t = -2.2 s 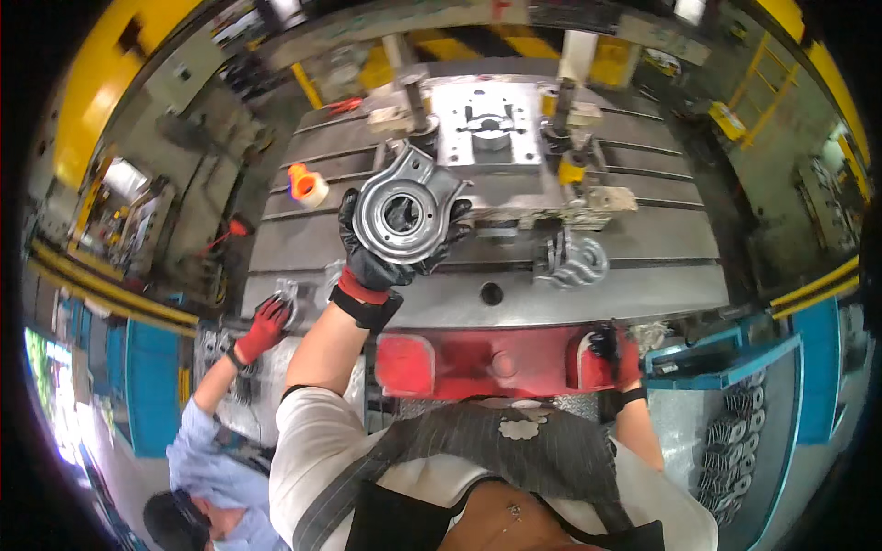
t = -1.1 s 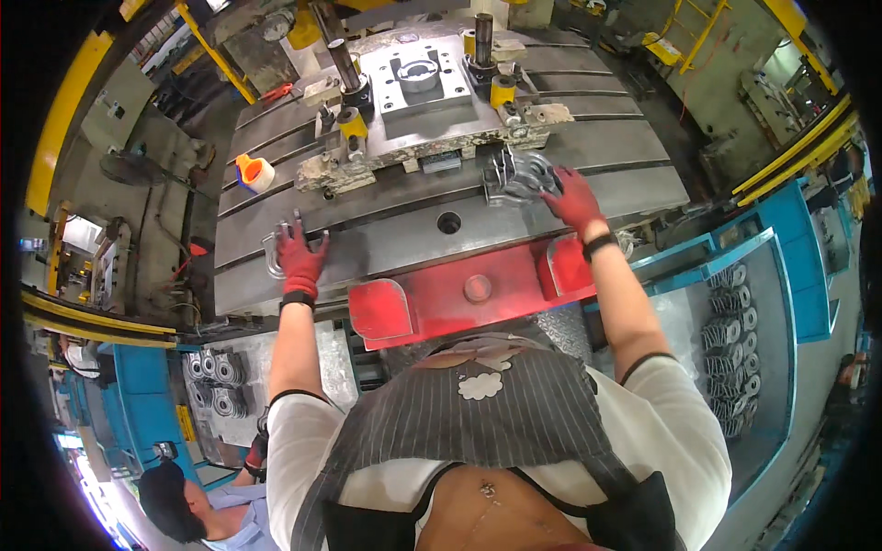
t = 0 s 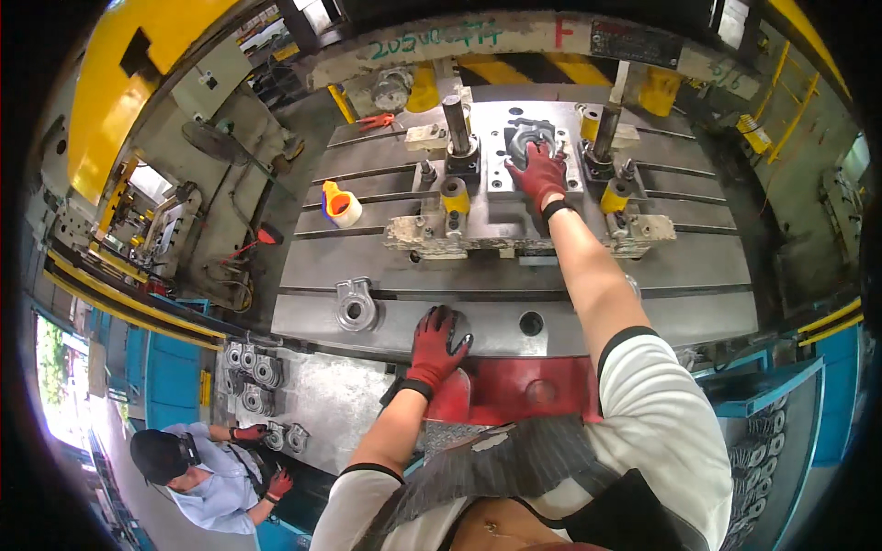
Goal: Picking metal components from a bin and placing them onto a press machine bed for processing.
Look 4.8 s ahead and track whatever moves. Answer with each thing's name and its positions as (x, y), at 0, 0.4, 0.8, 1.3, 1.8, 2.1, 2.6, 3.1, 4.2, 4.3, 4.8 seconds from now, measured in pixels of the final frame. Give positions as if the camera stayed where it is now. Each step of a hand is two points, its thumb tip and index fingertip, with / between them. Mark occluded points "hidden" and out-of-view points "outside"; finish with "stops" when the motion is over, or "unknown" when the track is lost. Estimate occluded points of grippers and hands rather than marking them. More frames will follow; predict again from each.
stamped metal bracket: (531, 143) (531, 149) (533, 146) (537, 147) (537, 147) (537, 147) (537, 147) (537, 147) (542, 150) (520, 177) (349, 263)
left hand: (467, 342)/(451, 314) (465, 343)/(452, 312) (466, 340)/(452, 313) (380, 345)/(379, 331) (429, 376)/(436, 371) (431, 388)/(435, 375) (430, 386)/(432, 371) (414, 262)/(416, 249) (515, 142)/(516, 122) (482, 153)/(522, 148) (372, 272)/(344, 241)
right hand: (506, 166)/(530, 143) (516, 179)/(520, 149) (510, 180)/(523, 148) (695, 361)/(693, 354) (649, 382)/(643, 372) (647, 380)/(642, 371) (646, 383)/(642, 370) (674, 360)/(662, 355) (655, 363)/(649, 364) (656, 363)/(651, 363) (659, 352)/(653, 353)

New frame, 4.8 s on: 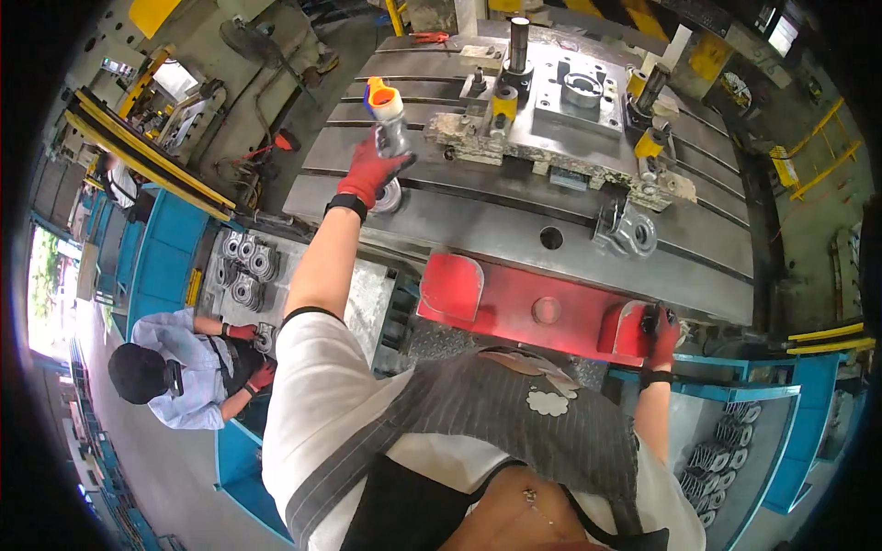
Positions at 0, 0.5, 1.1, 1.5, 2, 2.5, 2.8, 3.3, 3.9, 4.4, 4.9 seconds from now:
stamped metal bracket: (393, 138) (384, 177) (378, 185) stops
stamped metal bracket: (634, 230) (634, 230) (633, 215) (614, 117) (583, 87) stops
left hand: (411, 156)/(388, 124) (401, 192)/(381, 156) (482, 241)/(476, 203) (489, 246)/(485, 215) (485, 249)/(482, 220) (487, 244)/(486, 217) (413, 238)/(412, 228) (438, 286)/(442, 282) (436, 285)/(442, 284) (401, 230)/(405, 229) (593, 111)/(571, 76)
right hand: (662, 309)/(656, 309) (657, 306)/(653, 305) (630, 230)/(642, 215) (630, 104)/(619, 105) (553, 104)/(575, 83) (594, 133)/(615, 111) (684, 309)/(682, 299) (644, 341)/(640, 332) (644, 338)/(639, 332) (691, 334)/(685, 327) (665, 313)/(649, 309)

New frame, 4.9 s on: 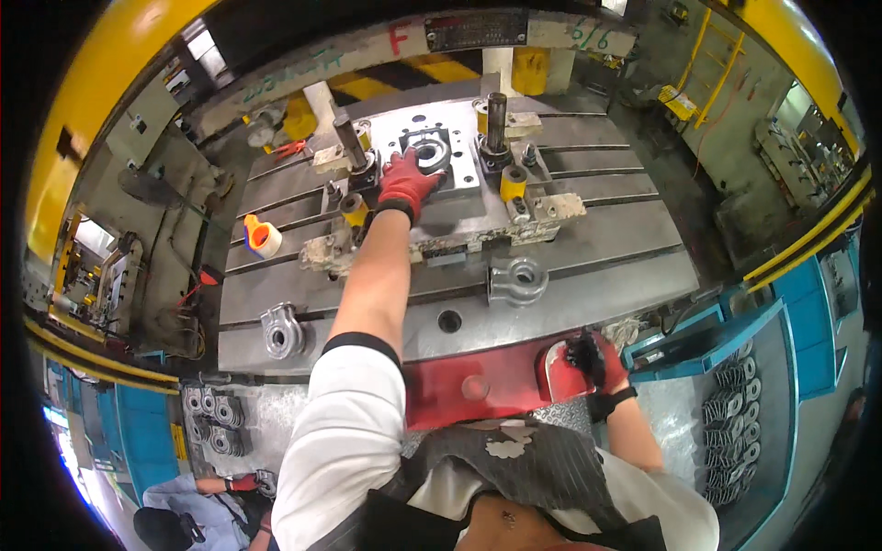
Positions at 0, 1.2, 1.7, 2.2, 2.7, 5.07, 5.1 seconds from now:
stamped metal bracket: (427, 152) (307, 293) (317, 313) (324, 323) stops
stamped metal bracket: (521, 278) (521, 278) (521, 278) (518, 276) (478, 180) hidden hidden
left hand: (442, 175)/(411, 148) (282, 283)/(310, 255) (350, 318)/(318, 291) (394, 341)/(376, 313) (398, 350)/(381, 324) (372, 400)/(377, 391) (373, 401)/(377, 391)
right hand: (595, 333)/(577, 337) (586, 326)/(580, 329) (587, 332)/(584, 321) (519, 294)/(528, 269) (489, 161)/(475, 160) (590, 357)/(583, 346) (592, 356)/(585, 346)

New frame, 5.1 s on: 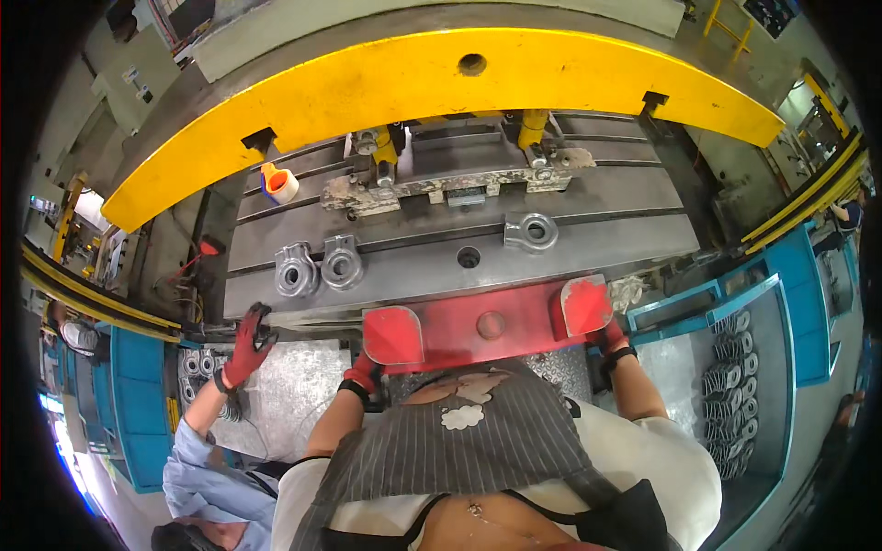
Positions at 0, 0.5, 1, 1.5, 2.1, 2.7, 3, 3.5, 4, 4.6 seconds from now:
stamped metal bracket: hidden (440, 107) (449, 106) (441, 95) (292, 270) (295, 276) stops
stamped metal bracket: (533, 233) (533, 233) (533, 233) (533, 233) (533, 233) (513, 220) (484, 133) (450, 104) stops
left hand: (382, 351)/(386, 342) (355, 277)/(352, 266) (465, 126)/(431, 97) (453, 109)/(409, 79) (310, 284)/(279, 255) (394, 295)/(380, 262) (412, 304)/(402, 273) (411, 309)/(402, 276) (410, 307)/(401, 275) (350, 346)/(358, 342)
right hand: (597, 307)/(588, 299) (624, 271)/(612, 268) (605, 271)/(589, 277) (600, 278)/(590, 278) (596, 270)/(587, 267) (516, 234)/(518, 222) (489, 118)/(483, 116) (429, 126)/(440, 107) (438, 130)/(440, 106) (615, 312)/(612, 306)

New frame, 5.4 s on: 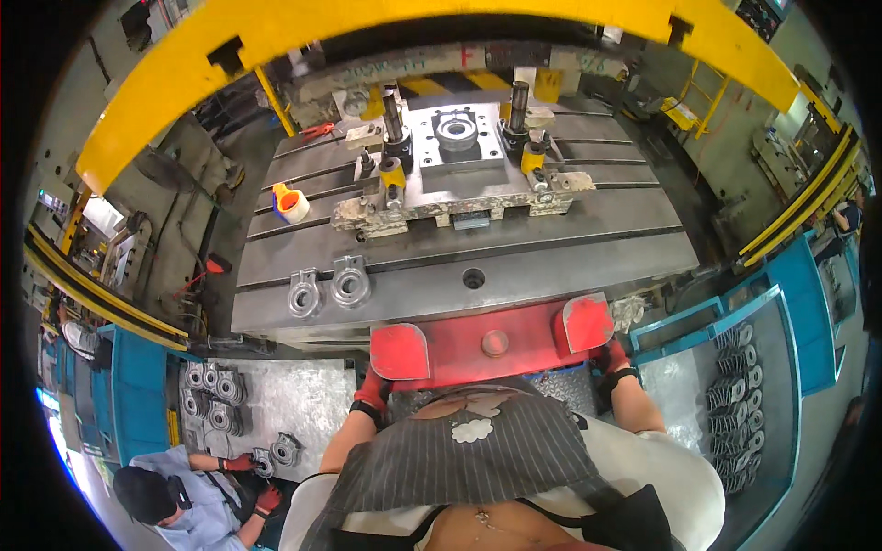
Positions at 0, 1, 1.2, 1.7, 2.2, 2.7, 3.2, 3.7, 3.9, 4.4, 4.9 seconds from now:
stamped metal bracket: (456, 129) (456, 129) (456, 129) (452, 121) (332, 195) (293, 295) stops
left hand: (391, 365)/(391, 355) (361, 203)/(354, 195) (446, 156)/(422, 138) (466, 140)/(428, 116) (353, 220)/(321, 183) (312, 316)/(286, 285) (299, 298)/(287, 277) (583, 285)/(595, 259) (644, 320)/(657, 313) (727, 353)/(725, 363) (698, 393)/(693, 400)
right hand: (596, 335)/(593, 327) (611, 285)/(605, 288) (595, 295)/(596, 293) (575, 314)/(583, 305) (580, 306)/(587, 294) (577, 302)/(586, 290) (651, 288)/(617, 275) (767, 411)/(751, 383) (757, 436)/(751, 420) (733, 447)/(722, 447) (730, 413)/(725, 411)

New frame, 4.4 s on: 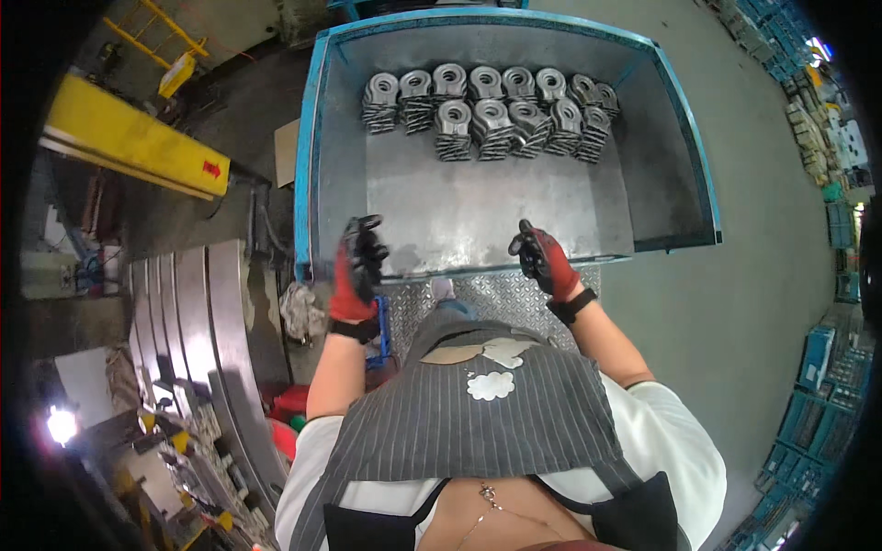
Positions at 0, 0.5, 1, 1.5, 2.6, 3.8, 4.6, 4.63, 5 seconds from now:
stack of metal brackets: (453, 131) (453, 131) (456, 134) (450, 211) (423, 255) (239, 365) (250, 383) stops
stamped metal bracket: hidden hidden hidden hidden hidden hidden (190, 366) (185, 366) (219, 459)
left hand: (356, 231)/(376, 225) (449, 175)/(458, 180) (455, 164)/(461, 156) (422, 241)/(434, 231) (375, 309)/(387, 289) (244, 411)/(220, 423) (289, 512)/(281, 519) (294, 519)/(288, 526) (305, 518)/(295, 522)
right hand: (529, 224)/(517, 247) (489, 158)/(485, 160) (454, 122)/(460, 118) (456, 188)/(449, 169) (440, 263)/(412, 221) (228, 365)/(209, 352) (206, 379)/(183, 364) (199, 379)/(182, 364) (196, 450)/(202, 457)

